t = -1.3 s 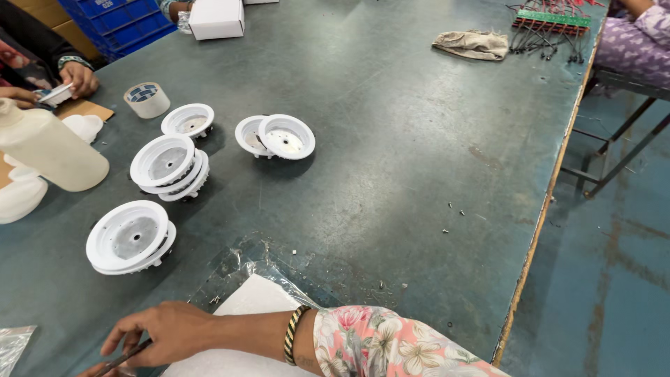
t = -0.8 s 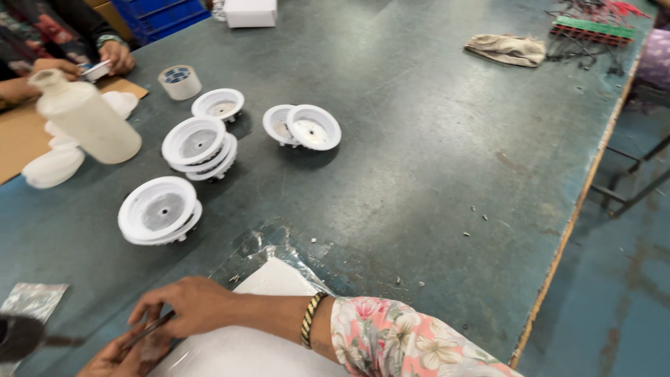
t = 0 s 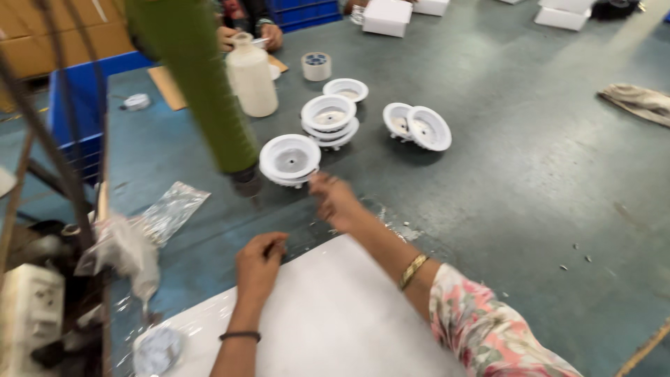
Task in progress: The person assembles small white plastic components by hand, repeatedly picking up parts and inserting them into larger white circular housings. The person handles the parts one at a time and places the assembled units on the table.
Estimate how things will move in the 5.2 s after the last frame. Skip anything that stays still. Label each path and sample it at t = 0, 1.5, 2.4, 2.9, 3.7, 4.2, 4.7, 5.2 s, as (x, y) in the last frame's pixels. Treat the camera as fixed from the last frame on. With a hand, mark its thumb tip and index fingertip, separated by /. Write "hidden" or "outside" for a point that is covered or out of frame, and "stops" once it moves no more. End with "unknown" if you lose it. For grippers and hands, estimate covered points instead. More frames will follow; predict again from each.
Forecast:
thin dark metal hand tool: hidden (290, 217) (287, 224) (287, 222) (427, 163) (294, 221) (292, 247) (293, 247)
left hand: (276, 246)/(281, 237) (254, 228)/(268, 237) (253, 233)/(259, 248) (261, 247)/(255, 261) (258, 245)/(258, 260) (250, 235)/(273, 240) (271, 235)/(275, 257) (283, 242)/(285, 251)
right hand: (315, 183)/(319, 181) (280, 224)/(272, 219) (276, 232)/(270, 227) (278, 230)/(272, 225) (455, 145)/(438, 146) (279, 226)/(275, 217) (284, 259)/(285, 254) (281, 256)/(288, 253)

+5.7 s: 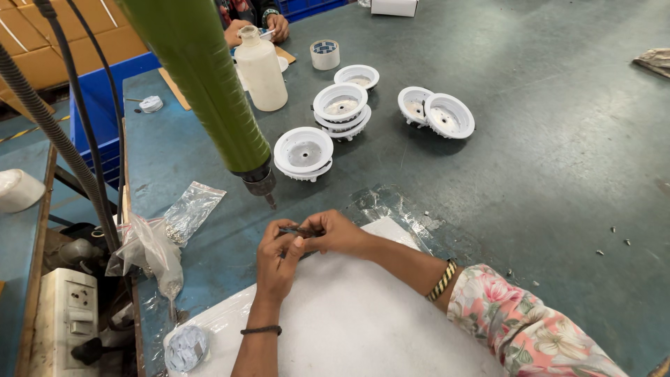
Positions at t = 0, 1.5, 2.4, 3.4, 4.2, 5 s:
thin dark metal hand tool: (296, 231) (302, 236) (308, 221) (316, 220) (322, 237) (322, 237)
left hand: (301, 239)/(305, 245) (287, 226)/(295, 238) (288, 238)/(288, 228) (271, 227)/(273, 222) (272, 234)/(281, 231) (284, 238)/(287, 226)
right hand: (301, 246)/(300, 242) (298, 245)/(303, 247) (300, 232)/(305, 234) (310, 219)/(314, 213) (468, 127)/(459, 111) outside

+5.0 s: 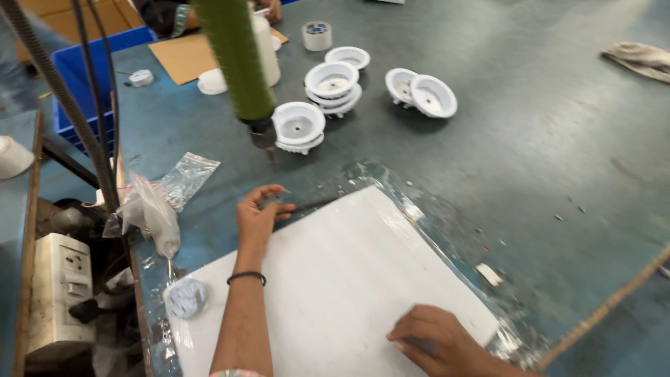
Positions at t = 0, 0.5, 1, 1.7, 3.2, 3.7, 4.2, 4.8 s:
left hand: (276, 202)/(278, 191) (276, 245)/(287, 256) (252, 255)/(253, 270) (276, 244)/(282, 240) (275, 248)/(279, 246) (276, 247)/(279, 240) (282, 247)/(279, 239) (272, 245)/(276, 245)
right hand: (400, 343)/(398, 339) (389, 345)/(381, 335) (281, 272)/(270, 253) (287, 264)/(270, 235) (289, 250)/(279, 241) (286, 242)/(280, 232) (285, 240)/(284, 236) (282, 249)/(277, 245)

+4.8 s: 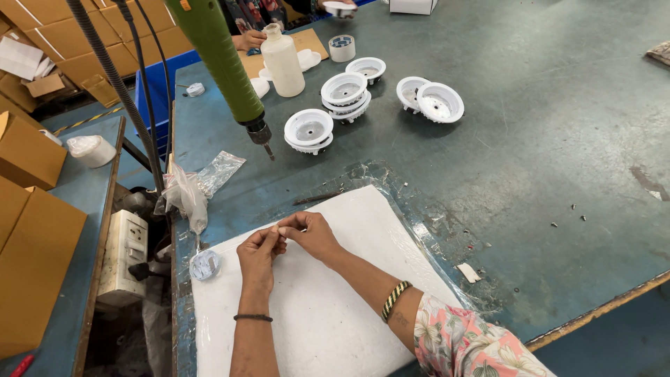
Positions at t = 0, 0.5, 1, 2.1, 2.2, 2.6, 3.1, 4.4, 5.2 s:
left hand: (276, 228)/(280, 229) (281, 229)/(284, 230) (281, 231)/(279, 225) (267, 221)/(277, 243) (264, 222)/(277, 243) (265, 222)/(274, 250) (262, 219)/(279, 252) (275, 224)/(280, 216) (281, 228)/(288, 223)
right hand: (281, 231)/(279, 228) (283, 235)/(284, 227) (284, 241)/(276, 228) (280, 244)/(270, 229) (278, 243)/(268, 230) (275, 236)/(268, 234) (285, 219)/(284, 233) (282, 223)/(277, 226) (281, 215)/(291, 237)

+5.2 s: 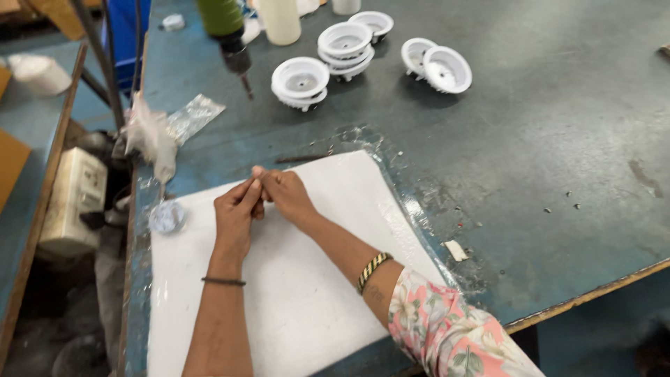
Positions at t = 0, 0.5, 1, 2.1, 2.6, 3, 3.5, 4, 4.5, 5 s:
left hand: (257, 182)/(265, 177) (260, 176)/(265, 183) (245, 172)/(260, 188) (239, 171)/(266, 199) (235, 172)/(266, 199) (235, 174)/(268, 200) (233, 168)/(269, 196) (264, 171)/(273, 193) (282, 187)/(260, 155) (281, 184)/(273, 147)
right hand: (258, 168)/(267, 193) (266, 160)/(266, 184) (255, 192)/(248, 173) (261, 173)/(258, 190) (272, 162)/(277, 182) (275, 172)/(277, 169) (311, 112)/(307, 115) (286, 125)/(284, 122) (284, 138)/(281, 127) (275, 143)/(274, 134)

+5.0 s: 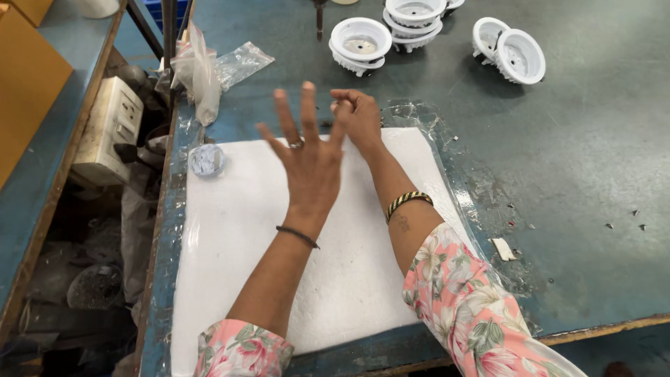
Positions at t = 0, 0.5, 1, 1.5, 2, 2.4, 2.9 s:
left hand: (338, 148)/(344, 105) (329, 143)/(310, 114) (321, 147)/(317, 146) (328, 148)/(329, 148) (329, 144)/(324, 170) stops
right hand: (332, 104)/(331, 94) (333, 110)/(338, 110) (333, 136)/(340, 137) (332, 141)/(331, 139) (333, 132)/(336, 146) (331, 130)/(338, 156) (329, 137)/(335, 139)

